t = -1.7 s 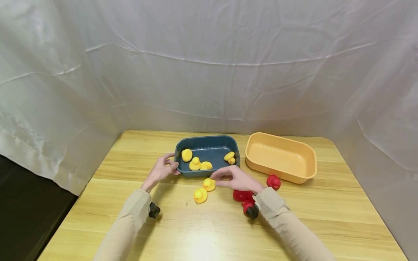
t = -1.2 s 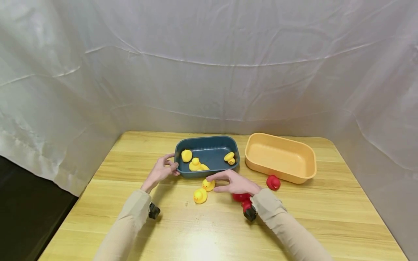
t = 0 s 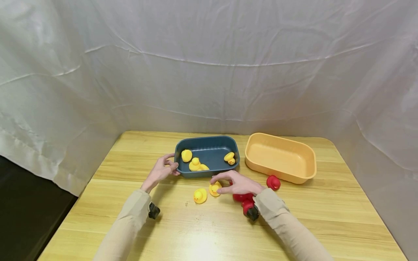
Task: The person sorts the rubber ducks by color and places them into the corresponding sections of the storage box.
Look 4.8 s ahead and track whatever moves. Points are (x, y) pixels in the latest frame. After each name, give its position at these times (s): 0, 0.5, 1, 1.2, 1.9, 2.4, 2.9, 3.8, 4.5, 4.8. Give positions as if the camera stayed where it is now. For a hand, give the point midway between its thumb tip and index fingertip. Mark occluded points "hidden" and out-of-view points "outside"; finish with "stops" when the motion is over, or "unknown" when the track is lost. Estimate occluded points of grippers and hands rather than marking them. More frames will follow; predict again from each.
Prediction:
yellow rubber duck: (215, 189) (217, 191) (218, 191) (218, 191) (218, 191) (217, 189) (215, 183) (216, 170) (218, 162) (218, 160)
right hand: (214, 188) (216, 189) (217, 192) (218, 192) (219, 193) (217, 191) (216, 185) (215, 170) (217, 162) (217, 160)

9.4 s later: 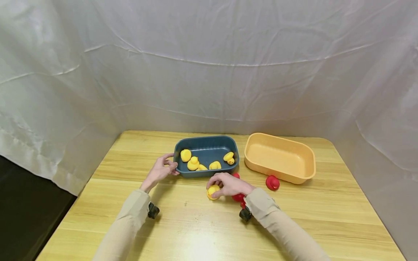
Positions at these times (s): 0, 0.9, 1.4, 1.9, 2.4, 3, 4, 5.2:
yellow rubber duck: (214, 192) (213, 191) (210, 189) (207, 184) (207, 175) (209, 163) (210, 152) (210, 150)
right hand: (211, 193) (210, 192) (208, 189) (207, 183) (207, 173) (210, 160) (211, 149) (210, 146)

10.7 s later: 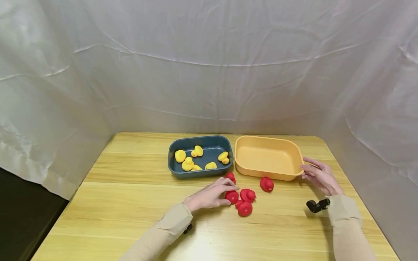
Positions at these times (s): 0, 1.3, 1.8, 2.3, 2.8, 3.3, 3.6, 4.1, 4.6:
red rubber duck: (232, 196) (232, 195) (233, 186) (235, 173) (242, 165) (246, 159) (247, 157) (249, 157) (248, 160)
left hand: (237, 197) (235, 196) (236, 189) (240, 176) (245, 166) (249, 160) (251, 157) stops

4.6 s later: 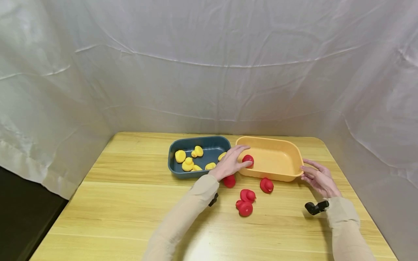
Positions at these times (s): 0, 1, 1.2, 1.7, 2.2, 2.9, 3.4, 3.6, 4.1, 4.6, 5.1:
red rubber duck: (229, 181) (229, 181) (229, 181) (230, 182) (228, 187) (228, 190) (228, 190) (229, 191) (228, 190) (230, 190) (233, 183)
left hand: (252, 155) (237, 180) (236, 181) (236, 182) (236, 182) (235, 187) (233, 187) (233, 187) (233, 188) (234, 188) (237, 180)

